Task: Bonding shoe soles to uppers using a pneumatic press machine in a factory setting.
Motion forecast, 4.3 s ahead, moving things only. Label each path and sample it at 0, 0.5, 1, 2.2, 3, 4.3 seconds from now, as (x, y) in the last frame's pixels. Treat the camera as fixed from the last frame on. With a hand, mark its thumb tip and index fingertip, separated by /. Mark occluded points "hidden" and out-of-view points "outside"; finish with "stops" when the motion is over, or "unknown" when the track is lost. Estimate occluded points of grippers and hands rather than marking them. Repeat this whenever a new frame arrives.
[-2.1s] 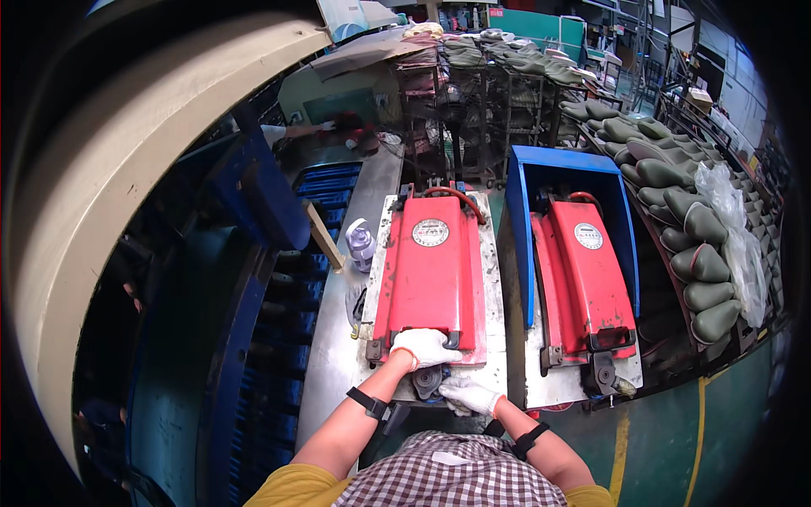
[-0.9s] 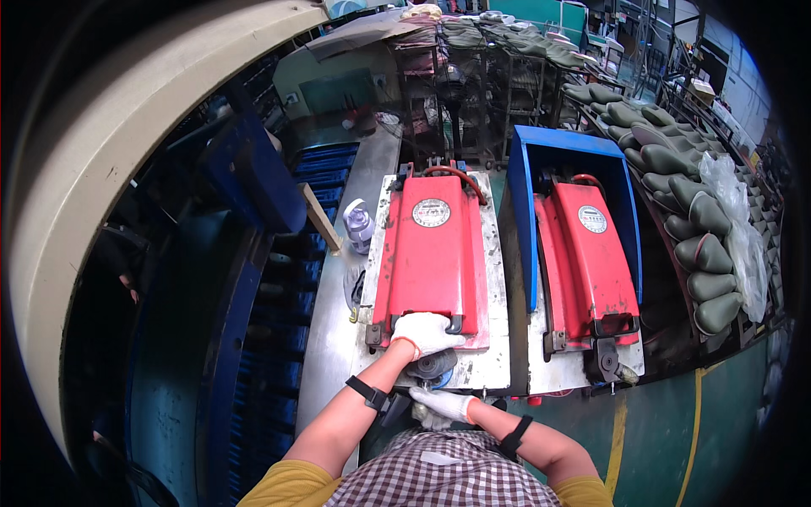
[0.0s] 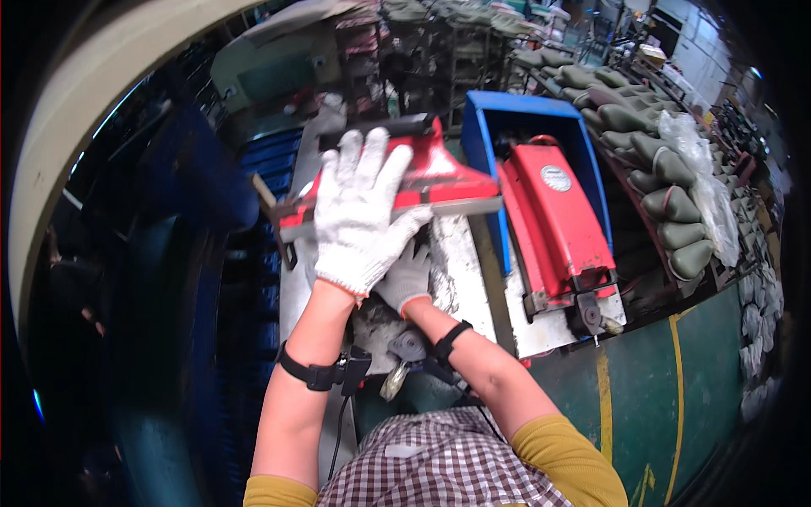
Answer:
red press lid with black handle: (399, 177) (380, 187) (380, 187) hidden hidden hidden
black shoe on green last: hidden (392, 275) (298, 375) hidden hidden hidden
black shoe on green last: hidden hidden hidden hidden (250, 492) (334, 346)
left hand: (417, 215)/(402, 152) (322, 325)/(327, 306) (281, 372)/(288, 365) (323, 410)/(311, 401) (259, 482)/(260, 506) (335, 388)/(329, 367)
right hand: (377, 275)/(399, 236) (413, 271)/(408, 253) (401, 332)/(402, 312) (401, 331)/(404, 323) (409, 325)/(412, 317) (341, 380)/(350, 335)

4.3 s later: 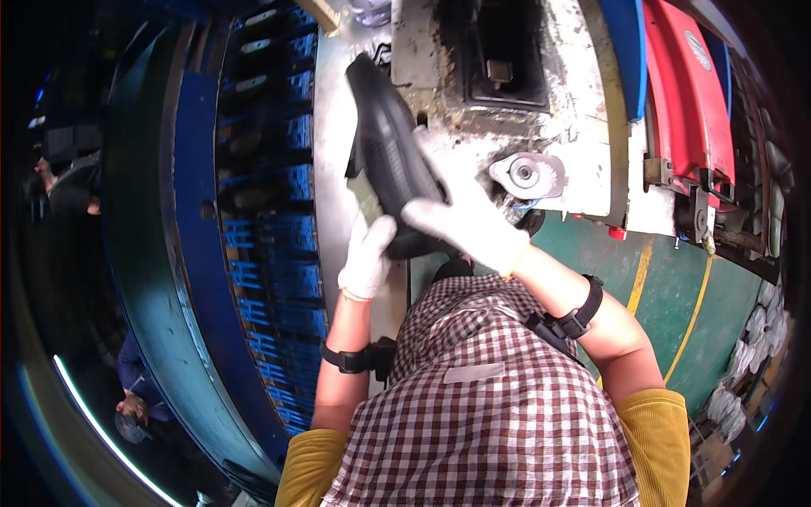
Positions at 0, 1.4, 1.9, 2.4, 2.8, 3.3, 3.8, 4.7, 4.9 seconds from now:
red press lid with black handle: hidden outside (504, 15) (499, 20) (496, 11) (510, 10) stops
red press lid with black handle: (691, 108) (691, 108) (691, 108) (691, 108) (691, 108) (691, 108) (680, 82) (731, 58) (707, 30)
press latch with taped lever: (517, 188) (517, 188) (492, 208) (506, 226) (573, 188) stops
press latch with taped lever: (705, 231) (705, 231) (705, 231) (705, 231) (705, 231) (689, 226) (675, 234) (690, 242) (690, 242)
black shoe on green last: hidden hidden hidden hidden hidden hidden hidden (699, 122) (694, 147)
left hand: (387, 218)/(377, 184) (617, 7)/(573, 3) (556, 136)/(534, 123) (550, 146)/(524, 134) (554, 120)/(543, 113) (699, 173)/(704, 154) (698, 209)/(719, 198) unknown
right hand: (405, 213)/(420, 139) (569, 194)/(564, 192) (488, 208)/(464, 203) (509, 215)/(481, 220) (600, 205)/(592, 194) (705, 222)/(700, 221) (661, 251)/(672, 240) (715, 135)/(702, 126) (712, 163)/(690, 140)

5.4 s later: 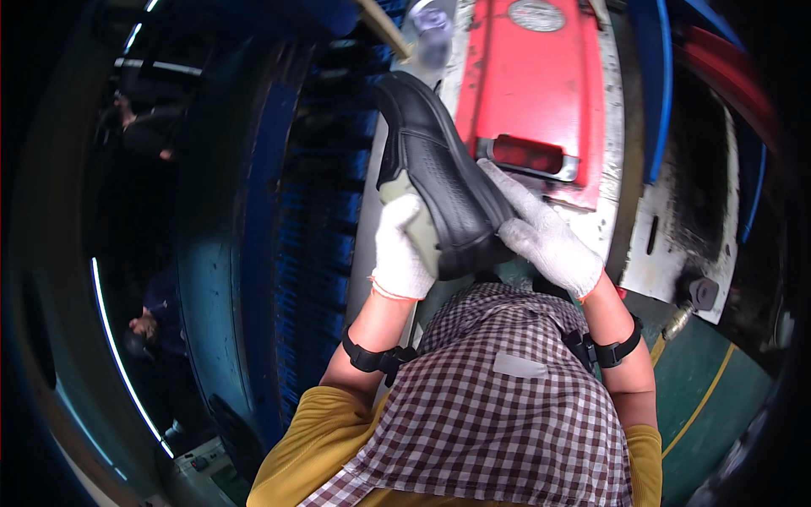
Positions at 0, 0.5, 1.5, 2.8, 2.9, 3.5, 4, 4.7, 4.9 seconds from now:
black shoe on green last: (437, 177) (346, 221) (314, 203) hidden hidden hidden hidden hidden hidden
left hand: (413, 202)/(436, 167) (328, 206)/(332, 210) (372, 233)/(359, 226) (398, 237)/(391, 222) (377, 255)/(368, 242) (374, 258)/(361, 246) (507, 164)/(510, 135) (540, 178)/(534, 163) (541, 178)/(534, 162)
right hand: (506, 233)/(485, 173) (521, 234)/(514, 206) (546, 235)/(553, 206) (552, 233)/(565, 227) (555, 233)/(568, 227) (551, 231)/(568, 230) (541, 233)/(554, 226) (532, 229)/(544, 223) (528, 229)/(542, 220)

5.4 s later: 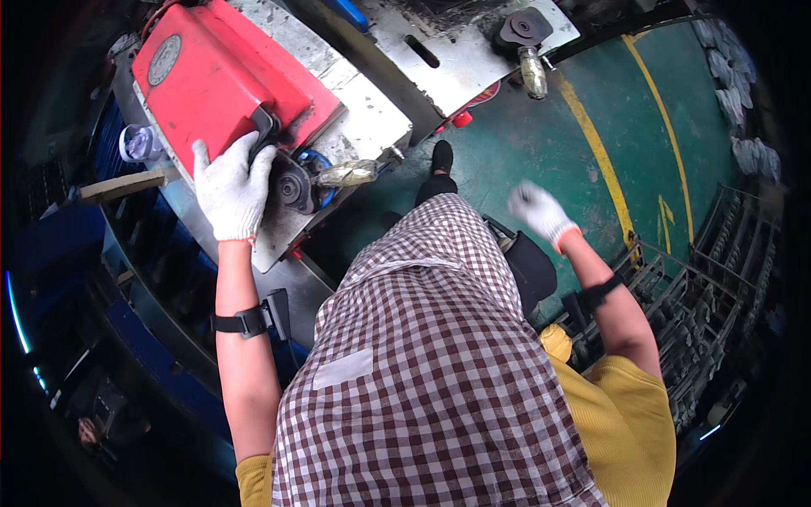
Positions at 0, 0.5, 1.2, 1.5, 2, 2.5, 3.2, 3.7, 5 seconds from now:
left hand: (268, 148)/(254, 134) (322, 327)/(319, 313) (343, 343)/(336, 328) (341, 345)/(330, 327) (339, 308)/(323, 271) (366, 289)/(362, 274) (376, 347)/(379, 343) (347, 341)/(342, 337) (302, 387)/(312, 390)
right hand: (504, 216)/(508, 214) (511, 349)/(499, 336) (516, 326)/(508, 296) (524, 306)/(514, 293) (486, 237)/(462, 222) (475, 184)/(466, 179) (522, 157)/(522, 135) (347, 145)/(349, 131) (392, 150)/(392, 131)

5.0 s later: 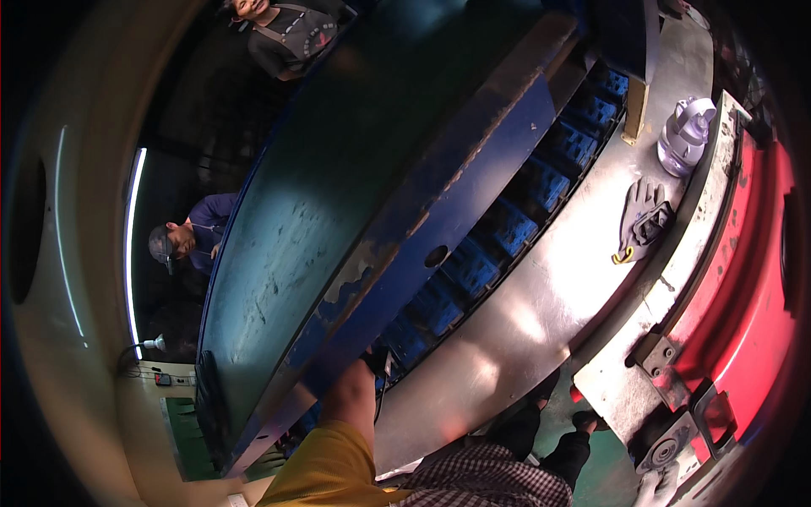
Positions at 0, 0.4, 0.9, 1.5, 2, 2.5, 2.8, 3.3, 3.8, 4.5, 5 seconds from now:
press latch with taped lever: (664, 454) (664, 454) (664, 454) (664, 454) (664, 454) (664, 454) (664, 454) (664, 454) (664, 454) (664, 454) (651, 435)
left hand: (369, 304)/(363, 309) (376, 313)/(363, 301) (386, 314)/(382, 312) (460, 407)/(504, 371) unknown
right hand: (649, 474)/(662, 466) (648, 476)/(657, 470) (648, 471)/(666, 459) (639, 488)/(669, 471) unknown

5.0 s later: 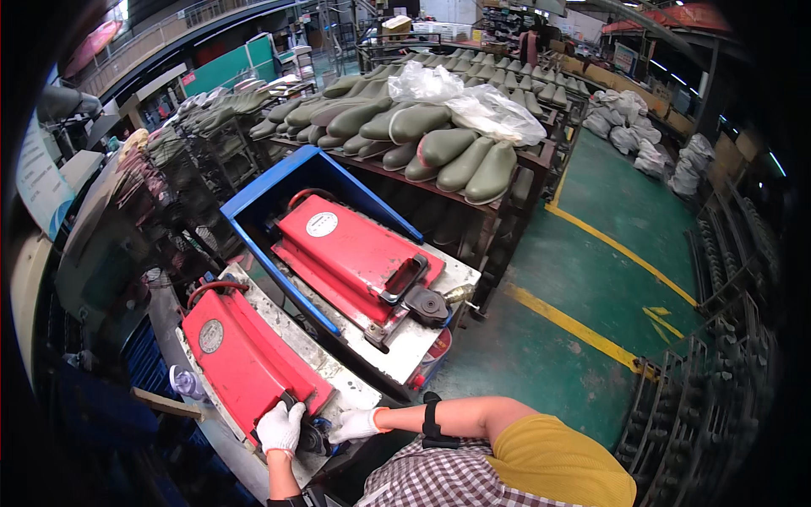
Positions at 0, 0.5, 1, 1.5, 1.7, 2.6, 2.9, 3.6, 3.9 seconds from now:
red press lid with black handle: (243, 361) (243, 361) (239, 363) (198, 331) (182, 316) hidden hidden (168, 330) (168, 330)
press latch with taped lever: (323, 437) (326, 452) (317, 458) (327, 463) stops
black shoe on green last: hidden hidden hidden (226, 389) (221, 377) outside outside hidden hidden
left hand: (301, 405)/(288, 415) (295, 400)/(285, 406) (277, 402)/(271, 402) (187, 359)/(157, 335) (186, 365)/(152, 342) outside outside (303, 478)/(296, 476) (293, 468)/(285, 465)
right hand: (328, 442)/(339, 441) (317, 454)/(336, 470) (322, 470)/(336, 469) (289, 388)/(293, 361) (263, 407)/(249, 366) (306, 440)/(288, 427) (312, 439)/(300, 431) stops

